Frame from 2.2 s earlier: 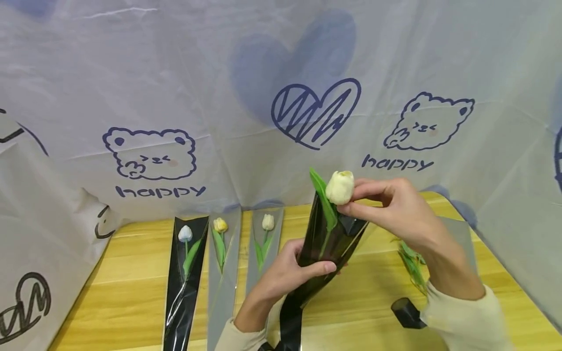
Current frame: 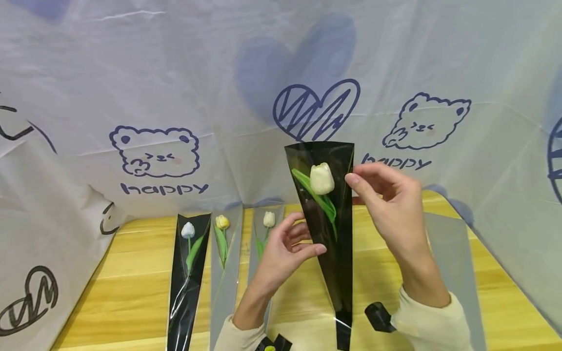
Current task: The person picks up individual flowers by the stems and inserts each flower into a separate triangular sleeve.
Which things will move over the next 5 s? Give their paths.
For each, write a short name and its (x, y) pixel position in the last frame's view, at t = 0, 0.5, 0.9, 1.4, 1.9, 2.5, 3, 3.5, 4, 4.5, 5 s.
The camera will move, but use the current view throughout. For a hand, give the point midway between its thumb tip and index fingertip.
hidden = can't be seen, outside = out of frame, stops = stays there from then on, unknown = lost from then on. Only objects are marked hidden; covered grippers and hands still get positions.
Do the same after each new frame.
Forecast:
white tulip: (328, 205) (337, 214) (323, 216) (307, 228) stops
black triangular sleeve: hidden (351, 250) (329, 258) (316, 266) (326, 266) stops
pink rose: (409, 254) (409, 254) (409, 254) (409, 254) (416, 251) (422, 248) (507, 246) (530, 255) (496, 245) (483, 241) (468, 237)
gray translucent triangular sleeve: (457, 273) (457, 273) (457, 273) (457, 273) (457, 273) (457, 273) (457, 273) (461, 272) (404, 282) (374, 282) (349, 278)
left hand: (316, 228) (338, 235) (320, 234) (298, 235) (300, 229) (346, 243) (421, 256) (430, 275) (381, 267) (351, 254) (323, 242)
right hand: (344, 178) (350, 185) (386, 189) (424, 224) (411, 258) (416, 257) (493, 257) (512, 268) (484, 255) (469, 248) (454, 243)

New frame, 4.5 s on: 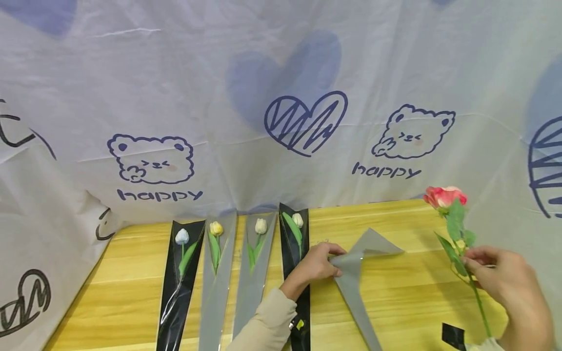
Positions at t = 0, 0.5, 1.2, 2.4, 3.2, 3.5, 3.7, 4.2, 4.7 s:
pink rose: (459, 246) (444, 241) (431, 237) (418, 198) (380, 179) (376, 177) (386, 173) (379, 173) (346, 183)
gray translucent triangular sleeve: (351, 283) (330, 280) (304, 281) (293, 264) (282, 267) (283, 269) (284, 266) (281, 262) (282, 260)
left hand: (341, 259) (315, 248) (312, 247) (280, 231) (279, 235) (279, 246) (291, 246) (295, 246) (296, 243)
right hand: (456, 254) (441, 249) (429, 247) (406, 215) (365, 198) (359, 198) (365, 193) (357, 194) (328, 208)

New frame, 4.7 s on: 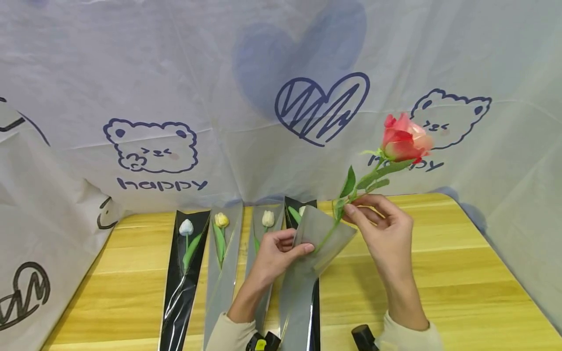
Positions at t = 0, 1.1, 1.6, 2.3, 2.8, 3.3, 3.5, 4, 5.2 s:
pink rose: (369, 179) (350, 196) (358, 205) (357, 212) (348, 218) (338, 230) (340, 231) (339, 219) (310, 212)
left hand: (307, 240) (313, 240) (316, 247) (319, 246) (322, 244) (322, 241) (321, 250) (328, 268) (323, 245)
right hand: (344, 205) (360, 196) (364, 192) (360, 200) (349, 207) (341, 221) (344, 221) (344, 208) (340, 199)

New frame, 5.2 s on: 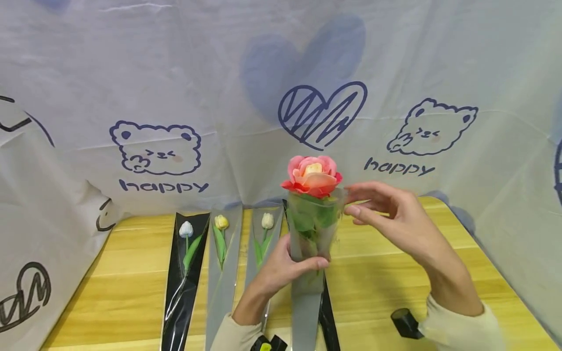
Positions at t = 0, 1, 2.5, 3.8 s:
left hand: (324, 244) (298, 219) (296, 211) unknown
right hand: (342, 200) (337, 200) (338, 178) unknown

